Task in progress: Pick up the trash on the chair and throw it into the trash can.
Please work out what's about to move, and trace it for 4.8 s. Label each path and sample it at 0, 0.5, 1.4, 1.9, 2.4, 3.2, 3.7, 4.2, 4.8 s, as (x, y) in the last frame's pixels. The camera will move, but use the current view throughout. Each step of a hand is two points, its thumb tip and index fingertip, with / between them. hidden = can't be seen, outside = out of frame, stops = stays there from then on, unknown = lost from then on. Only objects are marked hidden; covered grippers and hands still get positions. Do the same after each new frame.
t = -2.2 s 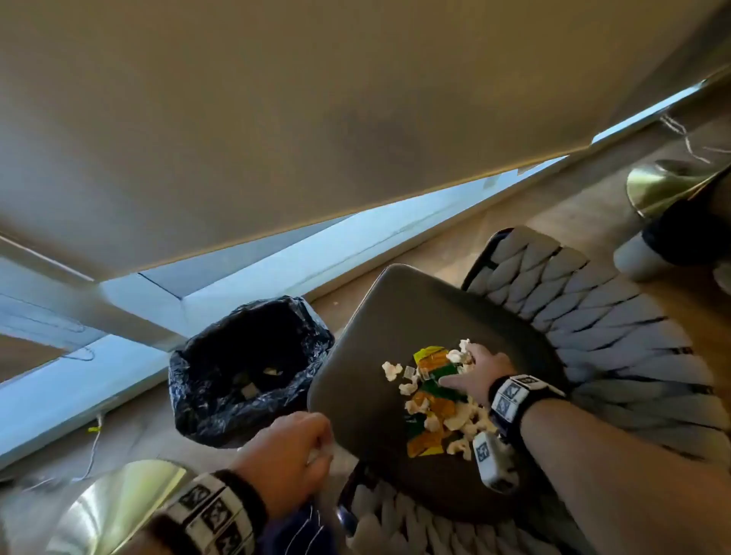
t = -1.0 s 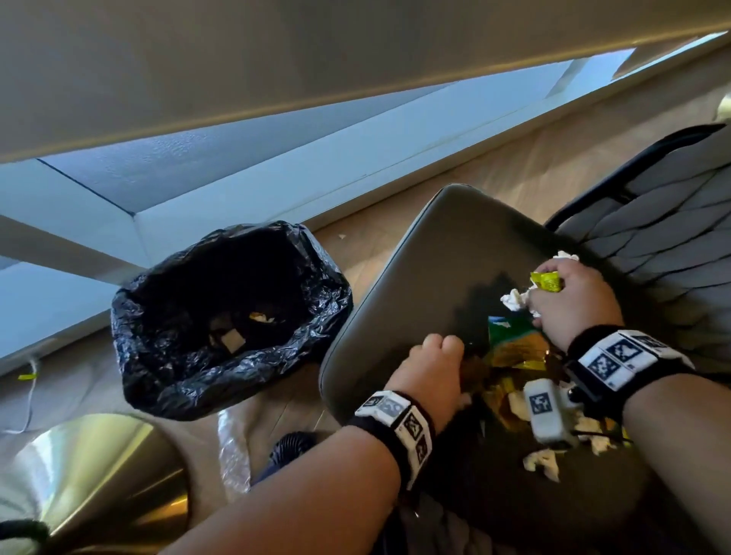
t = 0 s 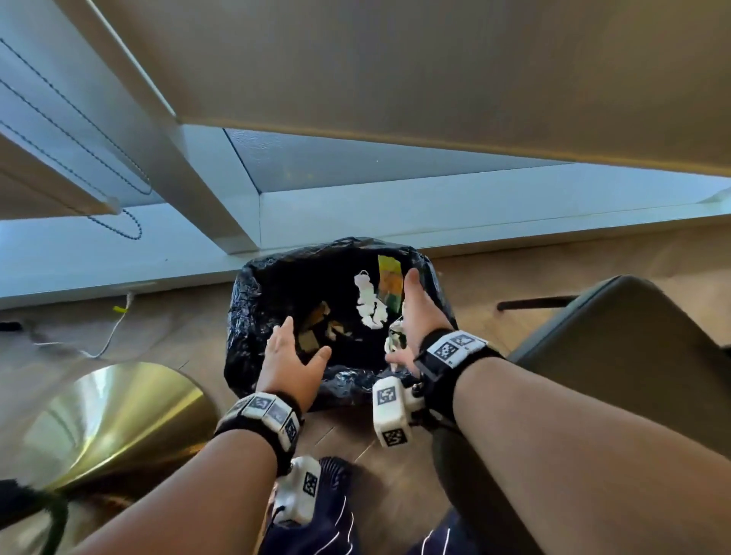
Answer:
green and orange wrapper with crumpled tissues: (675, 494) (675, 494) (655, 464) outside (729, 525) outside (468, 356) (389, 329) hidden
crumpled white paper scraps: hidden hidden outside outside outside (459, 335) (311, 325) hidden hidden
left hand: (326, 347)/(286, 317) (398, 339)/(389, 314) (589, 468)/(576, 414) outside outside/(679, 528) (475, 340)/(479, 337) (337, 297)/(305, 331) (308, 316)/(314, 341) (350, 317)/(352, 335)
right hand: (401, 263)/(403, 294) (492, 363)/(474, 366) (694, 480)/(678, 477) outside outside outside (487, 338)/(478, 326) (406, 301)/(414, 318) (441, 312)/(427, 325)

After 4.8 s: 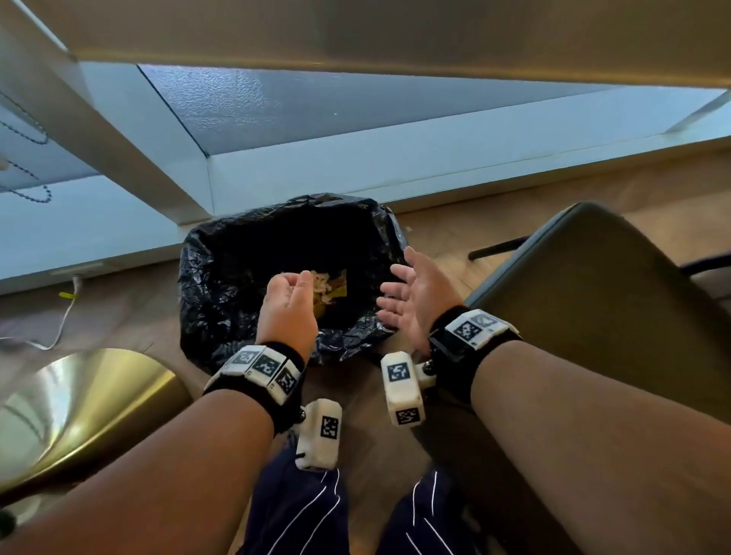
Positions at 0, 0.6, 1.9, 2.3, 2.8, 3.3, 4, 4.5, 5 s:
yellow wrapper with white tissue: hidden outside (666, 486) (726, 539) (646, 506) outside (558, 346) (345, 291) hidden
small white tissue wad: outside outside outside outside outside hidden hidden (268, 291) hidden
left hand: (302, 270)/(308, 289) (671, 540)/(692, 499) (643, 319)/(642, 315) (561, 321)/(562, 333) (554, 314)/(557, 328) outside/(671, 548) (432, 268)/(433, 283) (265, 289)/(235, 292) (268, 299)/(271, 339)
right hand: (400, 256)/(390, 274) outside (674, 486)/(661, 465) outside/(713, 524) (650, 509)/(629, 498) outside (551, 331)/(543, 325) (350, 278)/(351, 280) (384, 290)/(384, 301)

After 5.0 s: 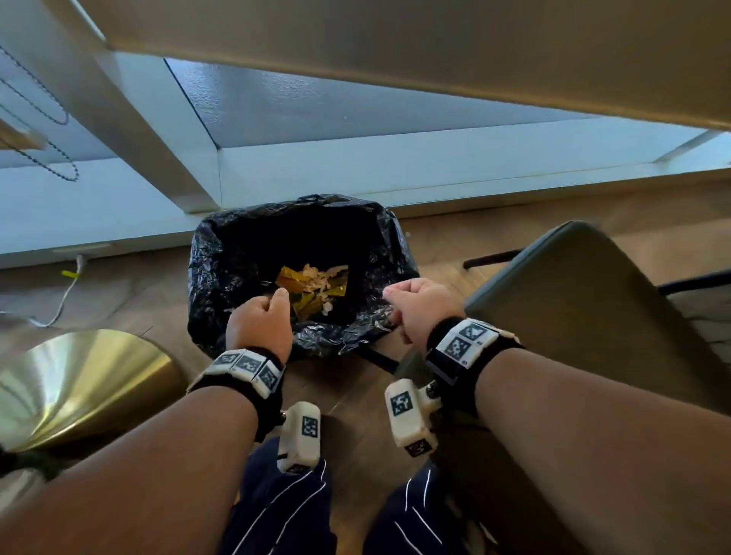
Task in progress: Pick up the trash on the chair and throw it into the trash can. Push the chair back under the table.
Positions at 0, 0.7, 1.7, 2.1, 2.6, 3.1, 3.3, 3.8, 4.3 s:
woven-back chair with dark seat: (605, 355) (605, 355) (712, 538) (632, 544) outside outside outside outside outside
left hand: (278, 289)/(279, 326) outside outside outside outside outside outside outside outside
right hand: (387, 288)/(386, 299) outside outside outside outside outside outside outside outside

